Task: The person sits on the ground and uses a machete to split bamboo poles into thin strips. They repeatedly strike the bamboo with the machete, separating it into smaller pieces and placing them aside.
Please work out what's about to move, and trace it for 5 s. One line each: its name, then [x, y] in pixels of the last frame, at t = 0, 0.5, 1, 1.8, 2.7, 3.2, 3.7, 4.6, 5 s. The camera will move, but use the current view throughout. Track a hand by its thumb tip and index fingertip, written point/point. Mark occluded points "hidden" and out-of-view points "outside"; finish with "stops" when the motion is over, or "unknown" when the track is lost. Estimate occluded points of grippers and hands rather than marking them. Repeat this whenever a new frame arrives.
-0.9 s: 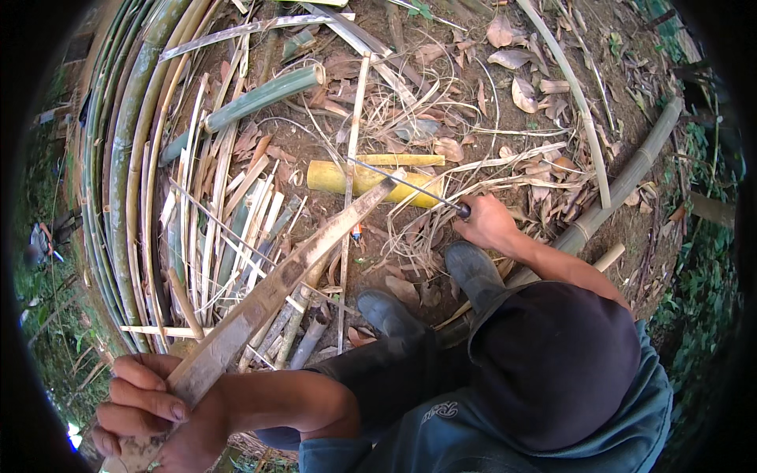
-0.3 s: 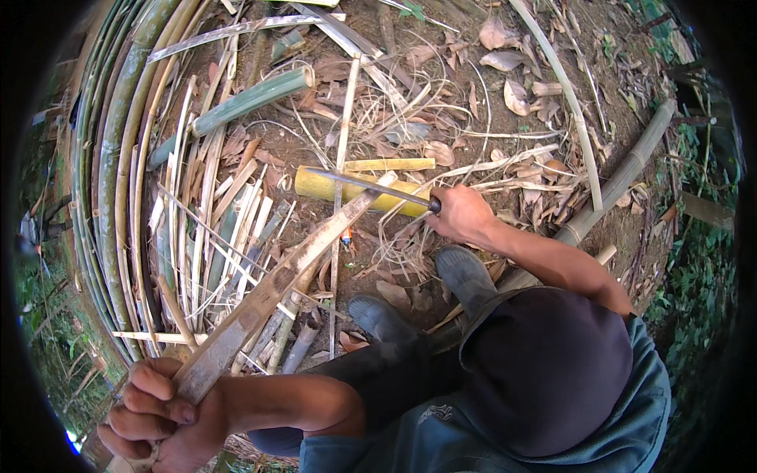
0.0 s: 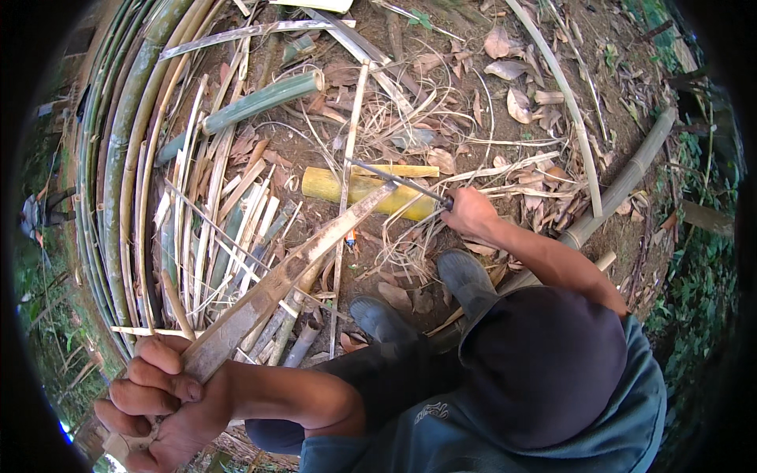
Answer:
machete with dark blade: [412, 184] [416, 201] [415, 196] [434, 190] [436, 194] [450, 183] [447, 184] [446, 184] [457, 183]
long flat bamboo strip: [278, 281] [285, 290] [280, 302] [258, 307] [329, 323] [309, 274] [281, 266] [283, 238] [295, 251]
left hand: [130, 462]/[152, 423] outside/[170, 434] outside/[172, 439] [122, 434]/[112, 398] outside [114, 334]/[132, 337] [143, 298]/[149, 281] [152, 267]/[154, 252] [151, 278]/[148, 262]
right hand: [446, 212]/[453, 206] [460, 229]/[465, 221] [456, 223]/[462, 215] [460, 209]/[465, 199] [467, 222]/[476, 211] [455, 210]/[454, 202] [462, 215]/[473, 216] [467, 221]/[485, 234] [445, 231]/[458, 232]

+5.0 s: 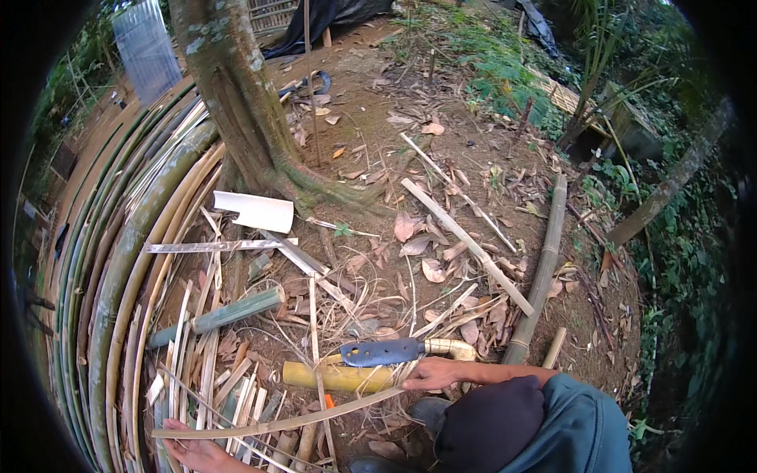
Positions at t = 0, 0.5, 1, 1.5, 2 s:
long flat bamboo strip: [290, 422] [285, 417] [288, 413] [312, 399] [269, 323]
left hand: [164, 435]/[158, 423] [158, 435]/[158, 424] [157, 444]/[159, 433] outside/[147, 470] [296, 359]/[305, 349]
right hand: [403, 387]/[417, 385] [404, 379]/[416, 380] [410, 364]/[426, 361] [430, 358]/[447, 358] [365, 368]/[391, 398]

